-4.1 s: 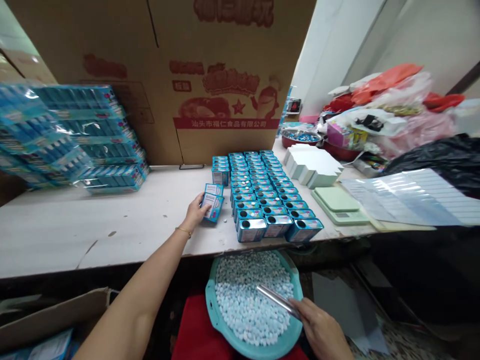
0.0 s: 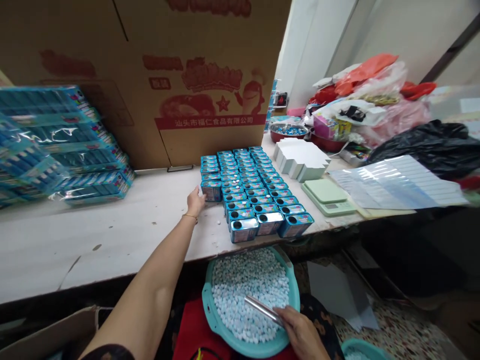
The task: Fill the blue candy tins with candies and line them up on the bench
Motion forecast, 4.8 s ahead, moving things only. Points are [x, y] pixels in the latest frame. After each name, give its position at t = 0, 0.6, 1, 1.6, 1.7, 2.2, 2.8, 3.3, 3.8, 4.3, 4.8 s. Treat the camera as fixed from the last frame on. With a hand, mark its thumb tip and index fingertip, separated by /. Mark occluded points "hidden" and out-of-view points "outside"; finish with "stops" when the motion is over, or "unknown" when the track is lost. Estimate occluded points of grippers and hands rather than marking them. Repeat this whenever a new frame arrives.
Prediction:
metal scoop: [262, 309] [260, 326] [266, 327] [261, 335] [260, 335] [265, 315] [251, 291] [246, 292] [257, 283] [253, 288] [256, 291]
blue candy tin: hidden hidden outside outside outside outside outside outside [226, 335] [242, 303] [239, 301]
left hand: [206, 195]/[203, 189] [231, 287]/[241, 281] outside/[72, 354] unknown
right hand: [282, 317]/[271, 313] [281, 330]/[271, 326] [284, 339]/[278, 329] [279, 348]/[273, 339] [276, 345]/[271, 337] [285, 323]/[276, 317] [253, 294]/[247, 290] [248, 293]/[241, 289] [274, 289]/[262, 285] [271, 286]/[259, 286] [273, 283]/[269, 283]

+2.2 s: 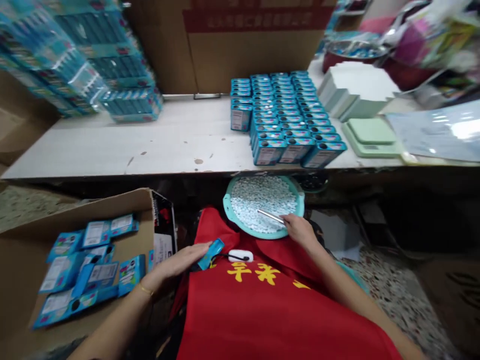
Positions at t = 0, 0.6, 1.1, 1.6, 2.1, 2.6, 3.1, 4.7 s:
metal scoop: [271, 216] [261, 205] [257, 205] [270, 195] [268, 191] [272, 189] [260, 204] hidden
blue candy tin: [211, 254] [239, 236] [243, 235] [243, 212] [258, 197] [255, 197] [238, 189] [236, 186]
left hand: [207, 251]/[215, 241] [232, 252]/[233, 235] [236, 242]/[243, 232] [231, 212]/[233, 204] [248, 201]/[250, 192] [249, 203]/[251, 194] [233, 197]/[231, 187] [232, 194]/[228, 185]
right hand: [287, 221]/[279, 219] [263, 207]/[258, 205] [259, 205]/[253, 203] [284, 200]/[273, 197] [285, 190]/[274, 192] [289, 183]/[284, 187] [264, 207]/[258, 205] unknown

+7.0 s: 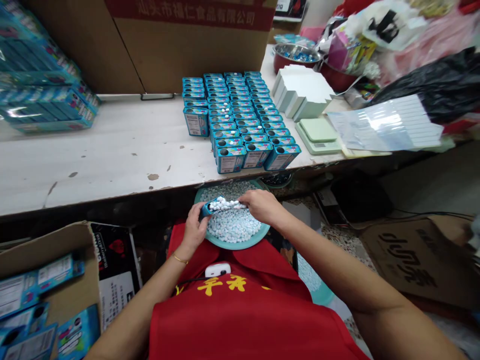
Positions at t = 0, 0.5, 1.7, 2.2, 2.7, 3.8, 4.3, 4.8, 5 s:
metal scoop: [229, 205] [236, 202] [230, 206] [227, 198] [246, 195] [239, 229] [239, 226] [234, 212] [229, 213]
blue candy tin: [212, 208] [209, 210] [207, 214] [201, 201] [197, 135] [196, 129] stops
blue candy tin: [79, 331] [79, 331] [79, 331] [79, 331] hidden [61, 347] [133, 300] [176, 254] [190, 232]
left hand: [208, 215]/[208, 205] [206, 218]/[204, 206] [203, 223]/[204, 209] [196, 213]/[194, 199] [191, 137]/[189, 126] [89, 321]/[61, 315] [144, 298]/[144, 250] [178, 256]/[177, 243] [192, 237]/[187, 225]
right hand: [247, 203]/[240, 206] [256, 200]/[247, 202] [250, 208]/[241, 206] [250, 200]/[239, 195] [267, 200]/[254, 195] [250, 234]/[249, 232] [254, 226]/[246, 224] [237, 215]/[233, 213] [238, 213]/[233, 211]

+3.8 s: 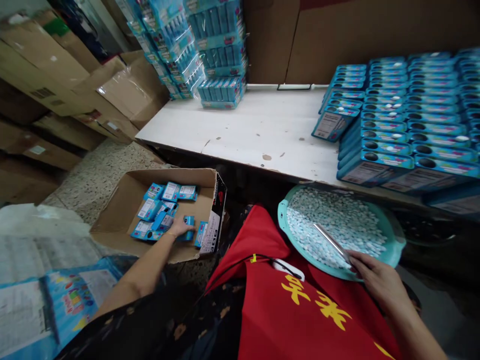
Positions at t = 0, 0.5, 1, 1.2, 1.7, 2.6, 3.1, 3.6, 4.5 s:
metal scoop: [332, 244] [331, 241] [326, 223] [320, 222] [348, 213] [349, 234] [324, 218] [350, 214] hidden
blue candy tin: [187, 228] [261, 231] [287, 222] [301, 213] [324, 208] [319, 198] [311, 194] [330, 207] [316, 195]
left hand: [195, 225]/[186, 213] [250, 235]/[251, 204] [273, 225]/[268, 215] [287, 218]/[282, 206] [315, 216]/[315, 203] [307, 207]/[304, 193] [298, 202]/[293, 189] [314, 213]/[319, 201] [301, 203]/[300, 191]
right hand: [350, 259]/[344, 256] [356, 254]/[342, 245] [329, 229]/[323, 224] [333, 228]/[325, 223] [381, 227]/[362, 221] [374, 246]/[357, 241] [346, 233]/[335, 225] [393, 231]/[369, 228] unknown

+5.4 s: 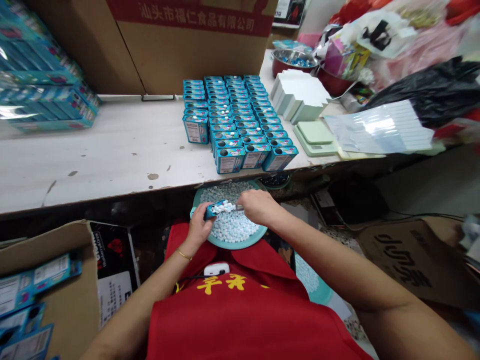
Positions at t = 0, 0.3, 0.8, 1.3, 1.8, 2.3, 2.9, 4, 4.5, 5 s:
metal scoop: [229, 207] [232, 206] [232, 216] [231, 206] [227, 209] [239, 199] [239, 199] [251, 225] [248, 225] [245, 224]
blue candy tin: [215, 210] [212, 210] [198, 210] [207, 208] [214, 211] [213, 212] [208, 209] [197, 137] stops
blue candy tin: hidden hidden hidden hidden hidden hidden hidden [99, 326] [114, 300] [133, 267]
left hand: [214, 217]/[214, 205] [212, 217]/[211, 205] [200, 216]/[195, 205] [208, 215]/[205, 204] [212, 218]/[211, 207] [213, 219]/[205, 207] [205, 217]/[203, 204] [51, 309]/[36, 302] unknown
right hand: [247, 206]/[241, 208] [254, 205]/[248, 207] [235, 216]/[229, 214] [247, 207]/[240, 207] [241, 206]/[237, 209] [261, 200]/[252, 201] [260, 202]/[250, 200] [264, 223]/[256, 226] unknown

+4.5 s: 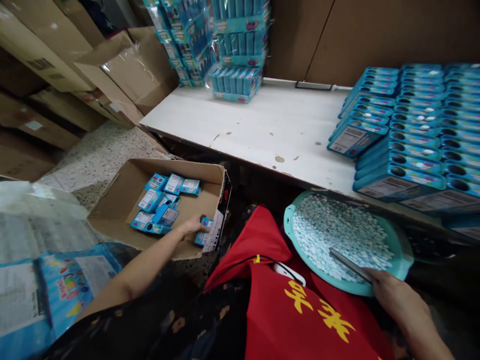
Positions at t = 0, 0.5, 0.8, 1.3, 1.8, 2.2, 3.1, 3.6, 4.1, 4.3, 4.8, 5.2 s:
metal scoop: [350, 261] [347, 257] [356, 256] [401, 243] [353, 237] [346, 243] [365, 229] [387, 241] [334, 233] [347, 228] [362, 226] [374, 233]
blue candy tin: [221, 224] [248, 215] [264, 245] [253, 249] [265, 225] [295, 212] [330, 217] [328, 213] [309, 204] [313, 203] [328, 214] [325, 213]

